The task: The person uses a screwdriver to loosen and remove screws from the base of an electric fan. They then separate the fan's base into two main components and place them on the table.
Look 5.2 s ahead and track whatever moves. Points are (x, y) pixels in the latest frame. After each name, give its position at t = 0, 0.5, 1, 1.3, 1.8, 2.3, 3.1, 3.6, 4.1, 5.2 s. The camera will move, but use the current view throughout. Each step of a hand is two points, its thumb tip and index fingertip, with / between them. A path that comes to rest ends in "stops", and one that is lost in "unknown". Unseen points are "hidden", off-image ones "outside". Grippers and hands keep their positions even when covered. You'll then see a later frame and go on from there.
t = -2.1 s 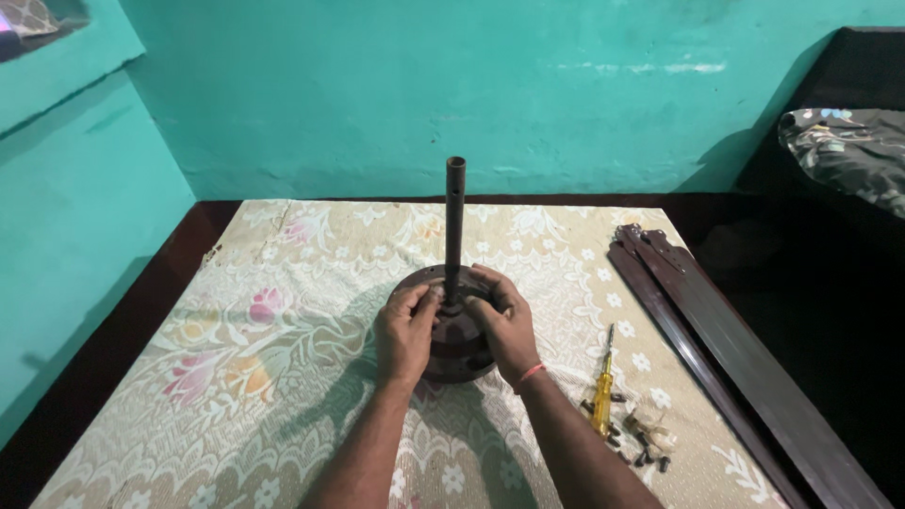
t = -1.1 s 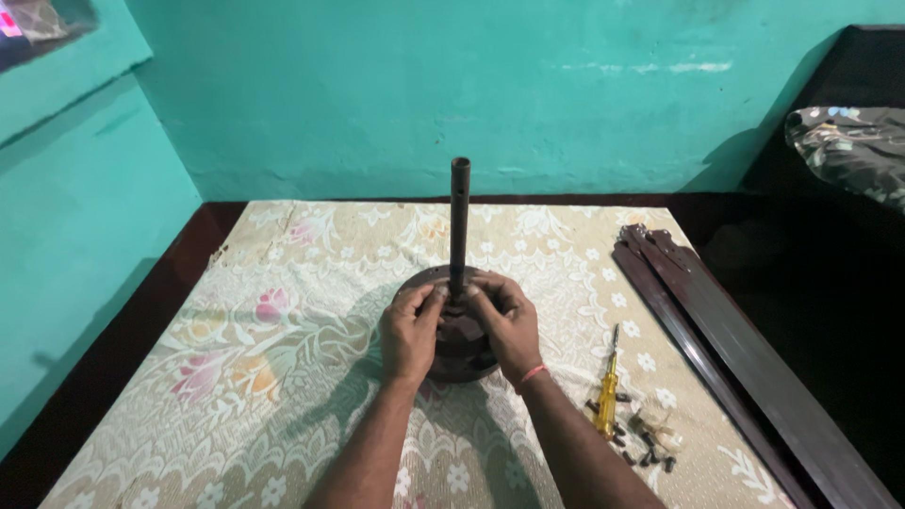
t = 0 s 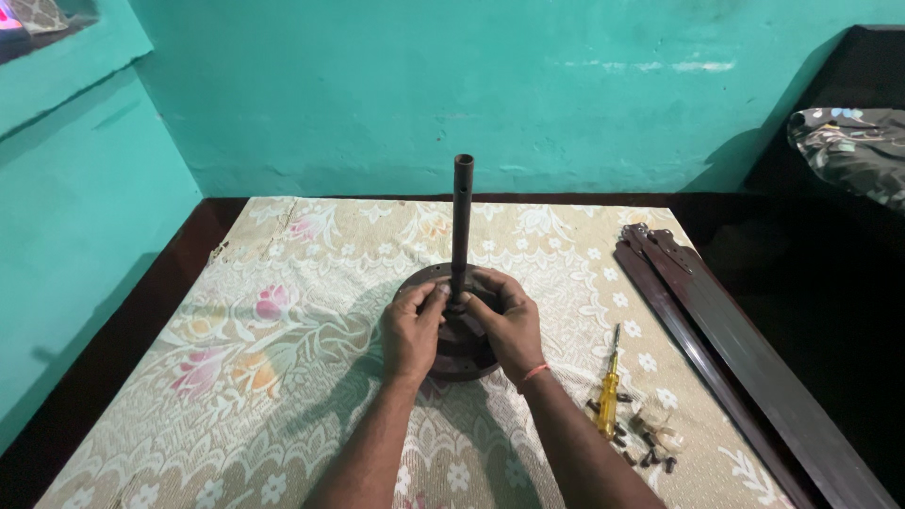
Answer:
long dark bolt: hidden hidden hidden hidden hidden hidden hidden hidden (511, 325) (563, 369)
left hand: (443, 290)/(446, 283) (443, 288)/(446, 281) (444, 289)/(448, 282) (443, 288)/(446, 282) (444, 289)/(446, 282) (445, 287)/(445, 283) (445, 288)/(447, 283) (446, 291)/(450, 276) (415, 304)/(420, 292) (553, 366)/(558, 354)
right hand: (466, 298)/(475, 276) (469, 296)/(473, 281) (473, 292)/(472, 284) (471, 295)/(470, 285) (477, 290)/(472, 289) (481, 291)/(479, 282) (486, 300)/(478, 285) (480, 312)/(481, 304) (517, 331)/(510, 320) (568, 383)/(564, 373)

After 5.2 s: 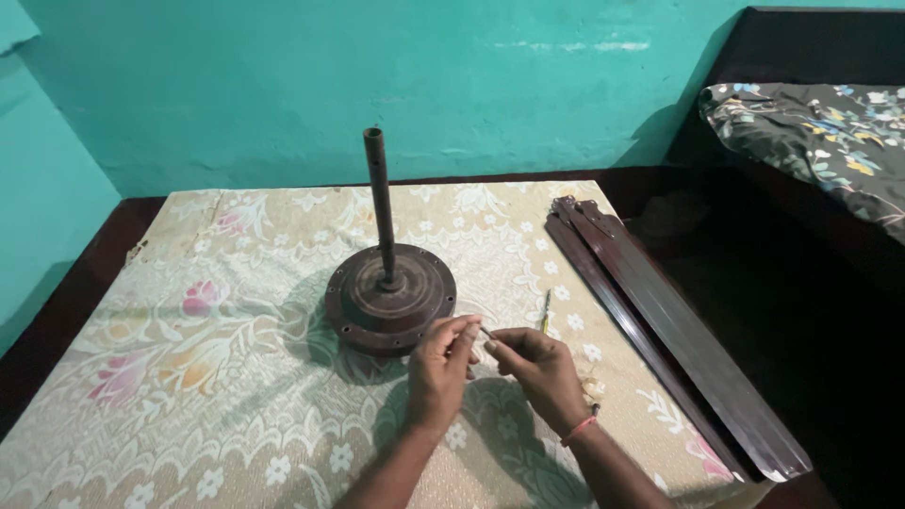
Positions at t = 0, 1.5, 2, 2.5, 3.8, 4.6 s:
long dark bolt: (485, 332) (573, 348) stops
left hand: (474, 330)/(480, 318) (535, 338)/(538, 329) (514, 334)/(512, 325) (361, 294)/(353, 281) (379, 277)/(369, 254) (381, 220)/(397, 261)
right hand: (493, 346)/(490, 338) (584, 357)/(588, 356) (564, 343)/(566, 338) (460, 306)/(462, 289) (422, 303)/(461, 264) (463, 285)/(464, 267)

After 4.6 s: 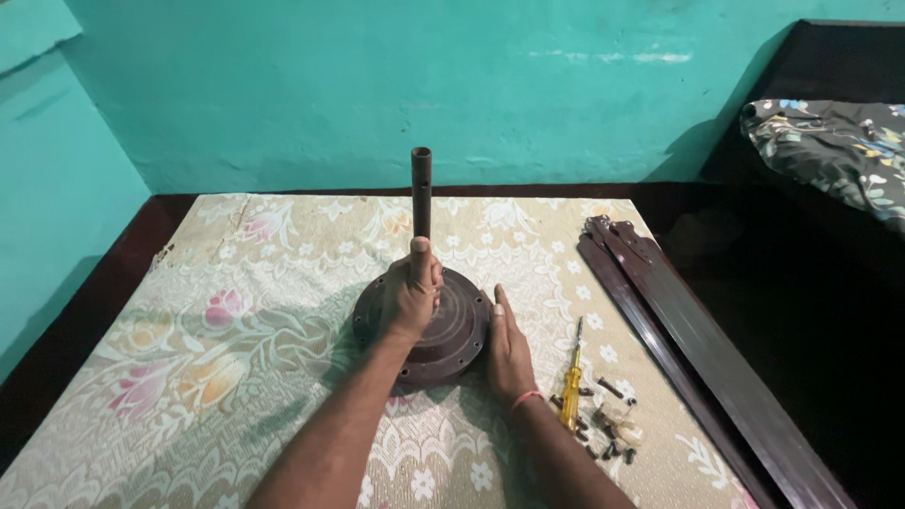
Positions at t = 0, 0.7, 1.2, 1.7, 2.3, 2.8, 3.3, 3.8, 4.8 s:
dark brown fan motor cover with rod and stator: (421, 317) (405, 293) (244, 336) (238, 340) (260, 329) (256, 333) (252, 335) (266, 318) (292, 252)
round lower motor housing with silver ring: (430, 367) (436, 355) (420, 334) stops
left hand: (419, 241)/(432, 283) (396, 204)/(412, 253) (240, 211)/(260, 283) (249, 212)/(263, 285) (247, 218)/(251, 267) (259, 296)/(225, 295) (289, 395)/(189, 299) (257, 364)/(283, 322) (290, 237)/(304, 188)
right hand: (499, 309)/(498, 288) (509, 309)/(490, 293) (488, 314)/(483, 297) (484, 316)/(481, 298) stops

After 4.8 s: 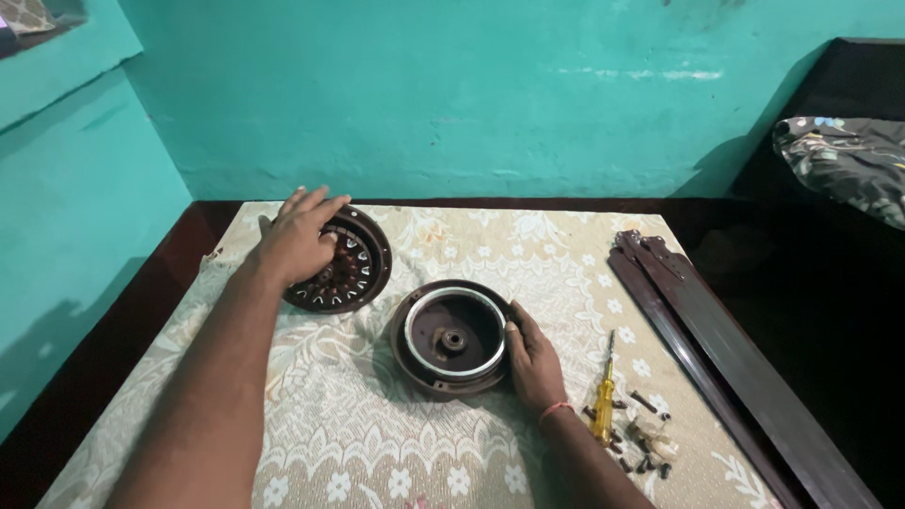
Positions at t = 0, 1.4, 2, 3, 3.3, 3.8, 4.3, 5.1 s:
dark brown fan motor cover with rod and stator: (331, 259) (305, 262) (310, 261) (349, 256) (346, 257) (340, 259) (337, 260) (330, 261)
left hand: (329, 244)/(344, 197) (272, 242)/(250, 214) (317, 278)/(296, 260) (365, 278)/(349, 269) (361, 281)/(348, 262) (351, 281)/(340, 263) (347, 287)/(333, 262) (331, 290)/(313, 258)

